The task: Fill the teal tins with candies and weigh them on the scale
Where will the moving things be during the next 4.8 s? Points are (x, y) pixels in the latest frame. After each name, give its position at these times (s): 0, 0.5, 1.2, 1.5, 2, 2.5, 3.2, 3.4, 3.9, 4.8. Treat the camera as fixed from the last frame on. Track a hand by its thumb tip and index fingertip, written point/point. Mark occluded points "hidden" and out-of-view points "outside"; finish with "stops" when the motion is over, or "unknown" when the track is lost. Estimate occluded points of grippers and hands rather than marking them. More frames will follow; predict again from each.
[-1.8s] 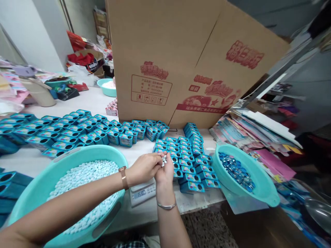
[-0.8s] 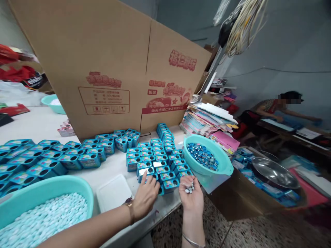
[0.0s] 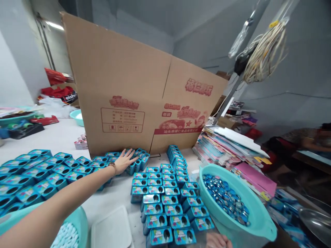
handful of pale candies: outside outside outside outside (158, 234) (137, 211) (128, 208) (131, 206) (150, 206) (174, 225)
teal candy tin: hidden (131, 168) (118, 228) (112, 229) (112, 229) (112, 229) (118, 223) (118, 223) (116, 226) (116, 226)
left hand: (128, 163)/(139, 158) (123, 171)/(131, 163) outside/(111, 235) outside outside outside/(89, 210) (118, 232)/(125, 213) (118, 233)/(125, 213) (94, 241)/(100, 202) (121, 238)/(124, 203)

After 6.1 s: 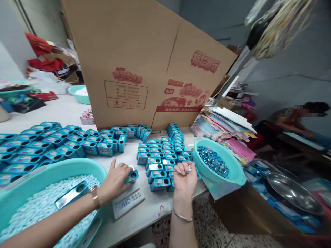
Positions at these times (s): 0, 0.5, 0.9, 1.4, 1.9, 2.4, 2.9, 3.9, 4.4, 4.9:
handful of pale candies: (188, 168) (222, 197) (203, 186) (159, 175) (160, 168) (148, 161) (142, 158) (145, 168) (136, 170) (150, 165)
teal candy tin: (131, 177) (165, 188) (162, 192) stops
teal candy tin: (72, 196) (72, 196) (72, 196) (71, 197) (123, 174) (123, 174) (123, 174) (124, 166) (126, 165) (128, 167)
left hand: (130, 181)/(133, 174) (172, 199)/(179, 189) (100, 180)/(93, 160) (73, 200)/(76, 188) (122, 178)/(124, 169) (124, 180)/(117, 153) (125, 182)/(124, 159) (122, 170)/(130, 162) (126, 168)/(137, 162) (126, 172)/(128, 160)
right hand: (193, 161)/(190, 166) (227, 188)/(226, 192) (205, 177)/(206, 181) (159, 166)/(160, 169) (162, 160)/(161, 164) (152, 152)/(150, 155) (145, 148)/(142, 152) (152, 158)/(149, 160) (144, 159)/(141, 162) (155, 157)/(153, 157)

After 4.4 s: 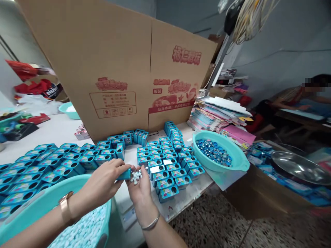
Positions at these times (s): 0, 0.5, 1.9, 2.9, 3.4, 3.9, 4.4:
handful of pale candies: (136, 177) (149, 169) (191, 182) (151, 174) (137, 163) (136, 167) (138, 168)
teal candy tin: (123, 174) (127, 176) (125, 184) stops
left hand: (123, 177)/(134, 169) (124, 181)/(124, 169) (160, 209)/(158, 210) (109, 181)/(106, 166) (124, 179)/(125, 168) (130, 172)/(135, 170) (132, 169)/(137, 169)
right hand: (142, 165)/(139, 168) (153, 160)/(151, 161) (191, 171)/(194, 175) (152, 162)/(152, 166) (139, 152)/(137, 156) (140, 156)/(138, 160) (141, 157)/(139, 161)

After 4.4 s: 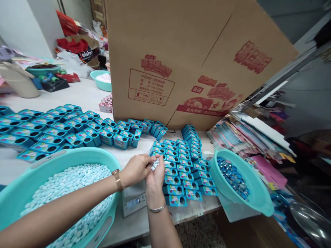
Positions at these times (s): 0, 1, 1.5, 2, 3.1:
handful of pale candies: (155, 164) (156, 163) (156, 162) (157, 165) (171, 168)
left hand: (151, 164)/(155, 165) (150, 167)/(151, 168) (150, 166)/(153, 165) (151, 167)/(150, 167) (143, 174)/(145, 159)

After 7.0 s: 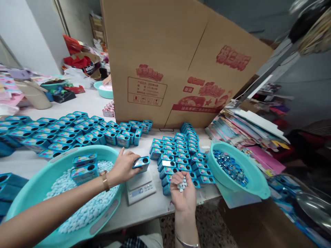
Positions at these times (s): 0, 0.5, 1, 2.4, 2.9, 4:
handful of pale candies: (182, 185) (171, 168) (160, 155) (160, 163) (159, 160) (175, 165)
teal candy tin: (140, 165) (138, 166) (138, 166) (152, 158) (149, 156) (141, 163)
left hand: (142, 168)/(141, 161) (120, 167)/(112, 144) (126, 169)/(126, 149) (148, 159)/(157, 154) (146, 159)/(154, 154) (135, 162)/(130, 139)
right hand: (185, 172)/(185, 175) (175, 159)/(173, 160) (163, 146)/(161, 148) (167, 155)/(165, 155) (164, 154)/(164, 155) (179, 156)/(179, 158)

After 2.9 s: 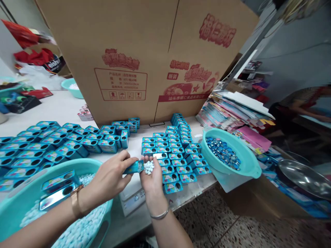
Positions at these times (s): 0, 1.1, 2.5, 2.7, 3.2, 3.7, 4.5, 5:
handful of pale candies: (149, 167) (167, 169) (143, 164) (143, 165) (144, 162) (146, 164) (172, 164) (179, 166)
teal candy tin: (133, 167) (129, 175) stops
left hand: (131, 173)/(140, 163) (118, 178)/(107, 152) (130, 171)/(131, 169) (131, 170)/(135, 167) (139, 170)/(141, 170) (142, 171)/(143, 171) (120, 155)/(120, 150) (134, 184)/(135, 162)
right hand: (154, 158)/(153, 159) (170, 158)/(171, 160) (149, 151)/(146, 154) (148, 151)/(145, 155) (149, 150)/(146, 154) (151, 152)/(148, 155) (176, 154)/(176, 156) (184, 156)/(185, 158)

